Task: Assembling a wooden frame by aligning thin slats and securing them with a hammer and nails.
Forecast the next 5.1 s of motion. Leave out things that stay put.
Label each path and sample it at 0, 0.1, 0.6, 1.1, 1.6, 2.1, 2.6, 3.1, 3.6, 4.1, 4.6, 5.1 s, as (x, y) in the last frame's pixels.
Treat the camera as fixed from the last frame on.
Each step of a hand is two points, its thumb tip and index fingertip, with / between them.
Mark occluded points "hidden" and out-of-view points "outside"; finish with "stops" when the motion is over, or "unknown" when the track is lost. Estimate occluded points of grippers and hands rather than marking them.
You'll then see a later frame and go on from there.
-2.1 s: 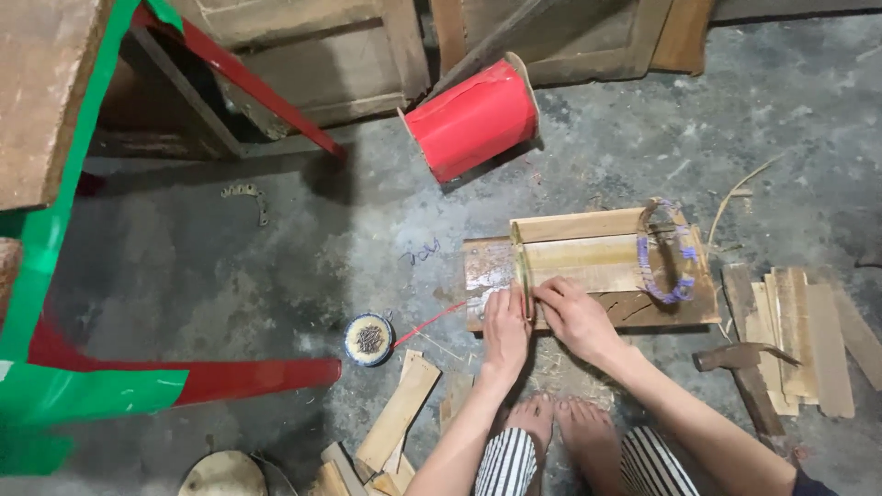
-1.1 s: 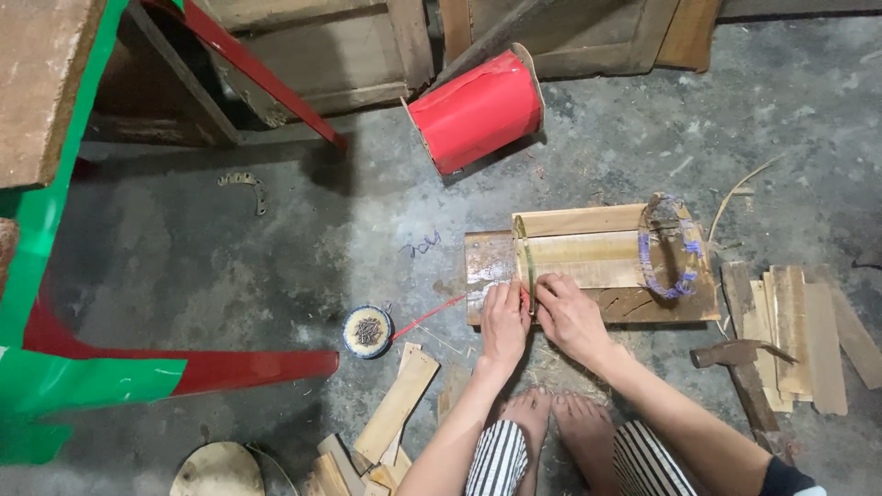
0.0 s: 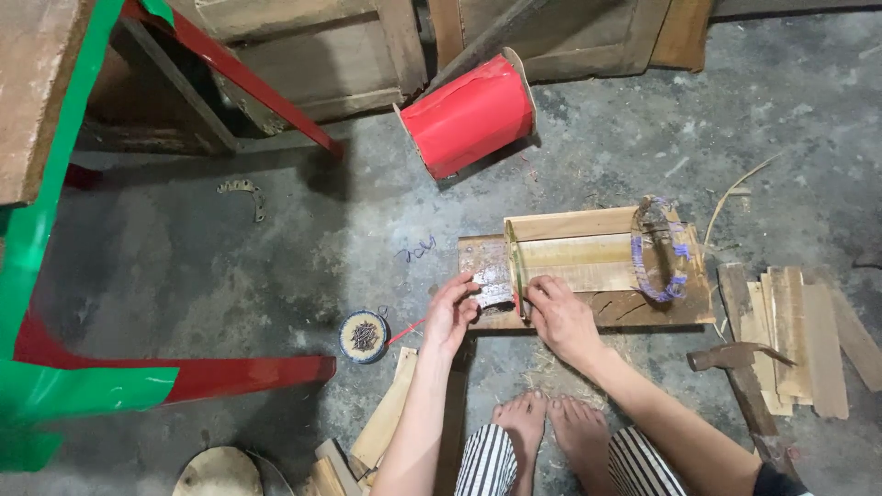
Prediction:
left hand: (465, 287)/(468, 275) (456, 290)/(457, 279) (469, 298)/(470, 296) (470, 296)/(467, 298) (476, 293)/(474, 284) (462, 302)/(464, 299) (466, 295)/(469, 296) (465, 296)/(461, 297) (493, 290)/(496, 281) (502, 273)/(505, 264) (502, 274)/(503, 262) (506, 274)/(510, 266)

